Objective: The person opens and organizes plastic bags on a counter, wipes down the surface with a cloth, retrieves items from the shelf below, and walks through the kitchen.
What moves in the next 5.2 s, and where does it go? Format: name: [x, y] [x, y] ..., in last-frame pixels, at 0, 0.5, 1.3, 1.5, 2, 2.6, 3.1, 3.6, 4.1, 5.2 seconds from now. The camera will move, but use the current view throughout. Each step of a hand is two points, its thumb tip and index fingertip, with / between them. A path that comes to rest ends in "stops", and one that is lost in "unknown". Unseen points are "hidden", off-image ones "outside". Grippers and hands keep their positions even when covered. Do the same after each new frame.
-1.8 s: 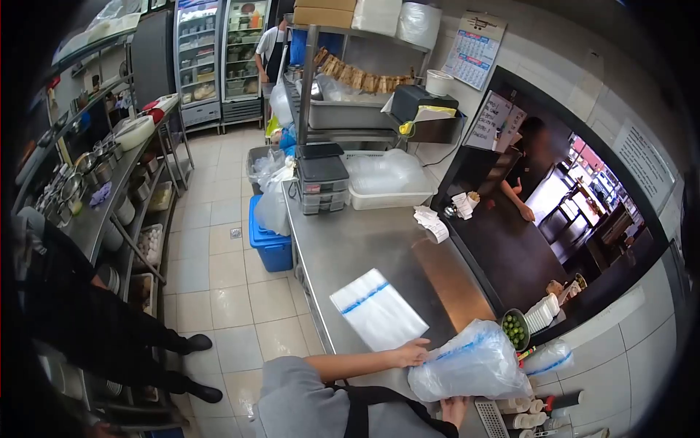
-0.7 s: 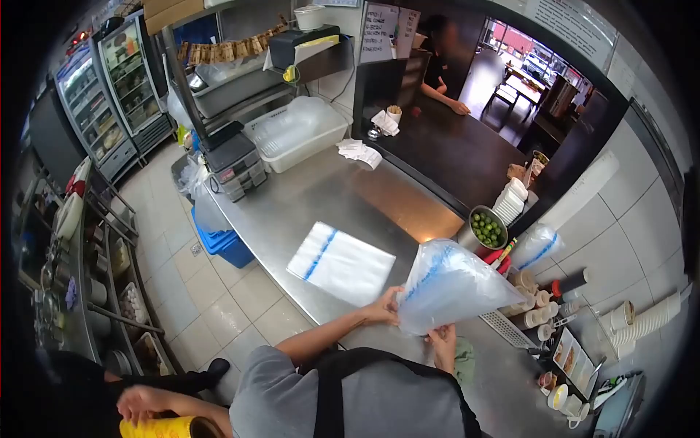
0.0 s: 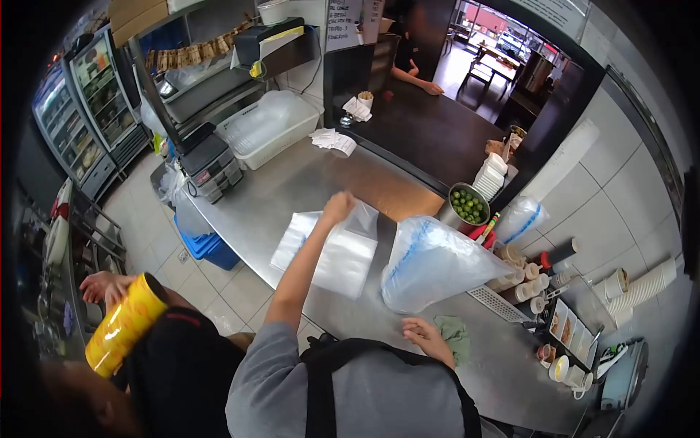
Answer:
clear blue-striped plastic bag: [345, 228] [353, 214] [418, 317] [388, 320] [349, 338] [433, 320] [423, 290] [437, 261] [438, 260] [432, 260]
left hand: [354, 203]/[350, 202] [383, 168]/[372, 170] [390, 286]/[395, 279] [383, 279]/[387, 273] [340, 292]/[346, 292] [406, 280]/[429, 256] [412, 231]/[428, 220] [396, 268]/[404, 264] [382, 276]/[378, 268] [365, 268]/[366, 262]
right hand: [407, 333]/[405, 322] [398, 327]/[404, 301] [461, 293]/[465, 294] [445, 307]/[445, 309] [429, 322]/[425, 318] [532, 317]/[534, 294] [479, 268]/[479, 256] [437, 288]/[438, 280] [443, 300]/[446, 293] [433, 319]/[440, 310]

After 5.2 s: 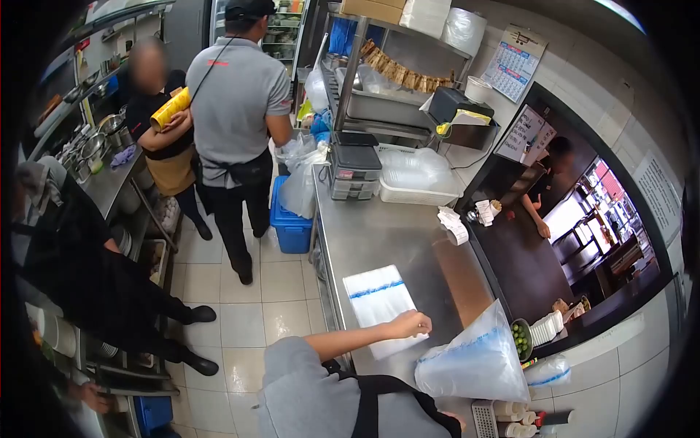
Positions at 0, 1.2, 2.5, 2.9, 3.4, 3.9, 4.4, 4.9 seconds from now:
clear blue-striped plastic bag: hidden [397, 306] [407, 349] [383, 359] [411, 360] [408, 379] [429, 383] [418, 382]
left hand: [428, 338]/[431, 334] [364, 308]/[365, 285] [371, 354]/[388, 321] [373, 318]/[365, 323] [389, 286]/[389, 286] [449, 358]/[447, 350] [438, 348]/[425, 355] [391, 360]/[373, 364]
right hand: [436, 409]/[445, 407] [422, 311]/[420, 313] [445, 321]/[446, 313] [424, 365]/[429, 353] [500, 422]/[506, 415] [432, 381]/[451, 363] [459, 385]/[453, 386] [480, 379]/[470, 380]

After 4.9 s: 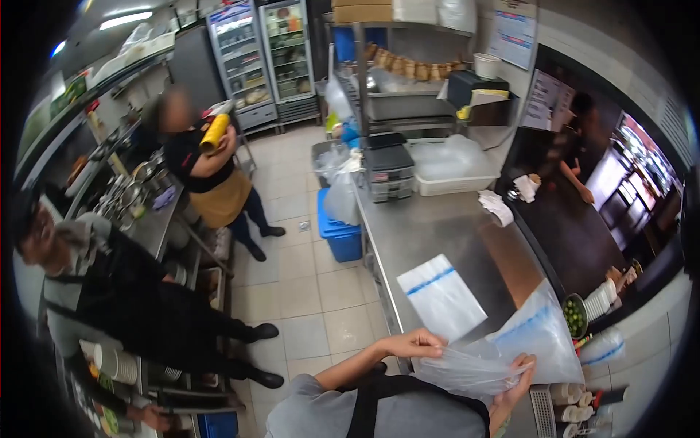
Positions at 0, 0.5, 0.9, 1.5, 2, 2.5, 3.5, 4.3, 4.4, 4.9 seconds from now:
cone-shaped bundle of nested plastic bags: [536, 339] [536, 339] [536, 339] [536, 339] [530, 343] [515, 335] [543, 335] stops
clear blue-striped plastic bag: [468, 370] [450, 367] [507, 373] [522, 353] [530, 343] [516, 336] hidden hidden hidden hidden
clear blue-striped plastic bag: hidden hidden hidden hidden hidden [472, 395] [513, 377] [484, 368] stops
left hand: [439, 351]/[423, 356] [410, 329]/[420, 337] [504, 324]/[521, 318] [529, 317]/[539, 315] [499, 334]/[504, 337] [493, 329]/[497, 330] [496, 370]/[501, 366] [490, 338]/[491, 337] [492, 339]/[494, 337] [496, 331]/[501, 325]
right hand: [530, 362]/[521, 364] [501, 384]/[497, 382] [563, 398]/[559, 391] [558, 367]/[566, 355] [516, 364]/[520, 357] [503, 378]/[509, 376] [538, 372]/[550, 364] [521, 382]/[537, 374] [535, 379]/[546, 375] [537, 388]/[541, 384]

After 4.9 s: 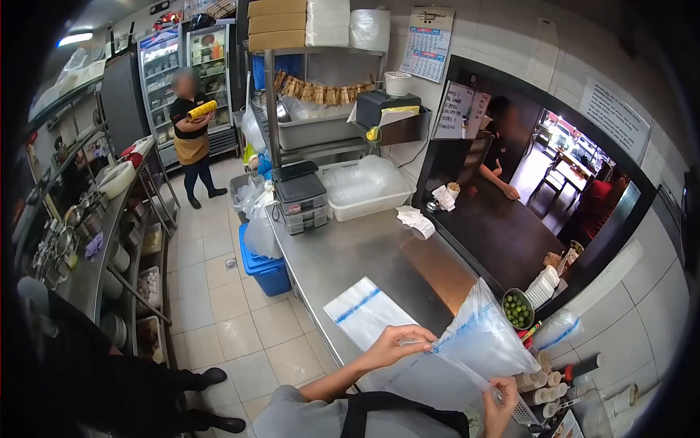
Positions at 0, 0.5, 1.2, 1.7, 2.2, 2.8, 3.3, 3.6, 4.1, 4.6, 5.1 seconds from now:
cone-shaped bundle of nested plastic bags: [487, 335] [487, 335] [487, 335] [487, 335] [487, 335] [476, 343] [473, 347] [471, 349] [478, 346] stops
clear blue-striped plastic bag: [432, 381] [439, 383] [470, 381] [464, 397] [475, 368] [476, 343] [472, 347] [461, 350] [469, 352] hidden hidden
left hand: [428, 348]/[433, 341] [426, 360]/[428, 357] [419, 400]/[405, 403] [429, 366]/[442, 366] [479, 309]/[494, 306] [445, 342]/[451, 342] [437, 345]/[442, 341] [428, 356]/[432, 340] [452, 378]/[457, 349] [384, 337]/[383, 312] [374, 335]/[366, 311]
right hand: [492, 389]/[495, 385] [495, 386]/[496, 385] [522, 377]/[518, 371] [512, 430]/[528, 396] [532, 368]/[531, 359] [470, 364]/[475, 357] [469, 369]/[471, 366] [460, 389]/[474, 379] [426, 383]/[438, 376] [411, 396]/[418, 382] [386, 326]/[385, 320]

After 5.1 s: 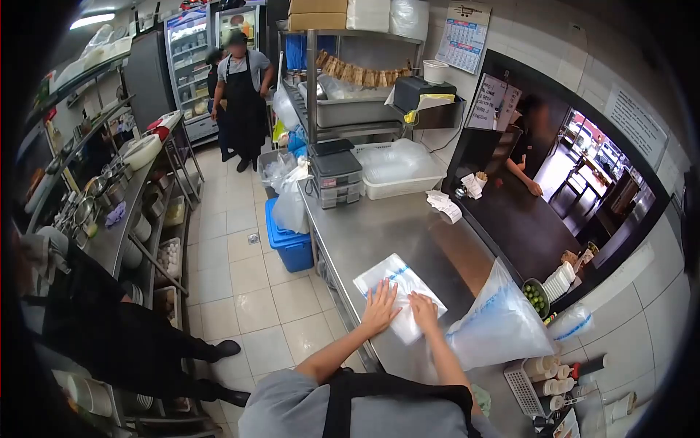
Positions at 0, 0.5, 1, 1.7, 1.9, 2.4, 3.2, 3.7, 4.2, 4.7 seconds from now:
clear blue-striped plastic bag: [405, 293] [441, 247] [421, 284] [447, 357] [449, 353] [488, 369] [497, 378] [486, 368] [478, 366] [504, 373]
left hand: [401, 309]/[396, 285] [403, 314]/[403, 292] [396, 285]/[364, 246] [448, 296]/[452, 303] [445, 331]/[453, 319] [453, 340]/[452, 333] [495, 353]/[497, 354] [478, 323]/[474, 331] [487, 345]/[483, 352] [477, 334]/[484, 339]
right hand: [412, 302]/[411, 297] [479, 231]/[473, 228] [461, 285]/[454, 287] [455, 383]/[464, 355] [473, 363]/[476, 351] [536, 391]/[545, 380] [491, 390]/[502, 374] [504, 393]/[506, 378] [471, 394]/[465, 387] [522, 393]/[519, 385]

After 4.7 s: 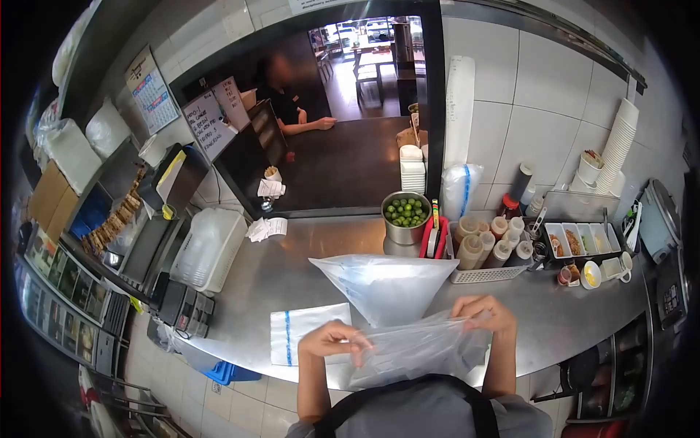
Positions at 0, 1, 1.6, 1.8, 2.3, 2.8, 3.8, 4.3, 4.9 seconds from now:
clear blue-striped plastic bag: [418, 350] [391, 290] [389, 288] [390, 290] [390, 289] [392, 287] [386, 300] stops
clear blue-striped plastic bag: hidden hidden hidden [435, 347] [437, 349] [440, 345] [430, 345] [412, 329] [418, 347]
left hand: [358, 345]/[369, 342] [368, 300]/[373, 298] [371, 296]/[374, 294] [366, 311]/[367, 305] [371, 330]/[370, 324] [371, 308]/[374, 302] [349, 323]/[334, 319] [377, 341]/[374, 338] [373, 348]/[374, 352]
right hand: [467, 328]/[456, 325] [418, 294]/[416, 278] [411, 294]/[414, 278] [418, 297]/[419, 290] [426, 311]/[421, 314] [416, 306]/[414, 303] [440, 330]/[438, 324] [435, 305]/[435, 302] [461, 303]/[450, 313]

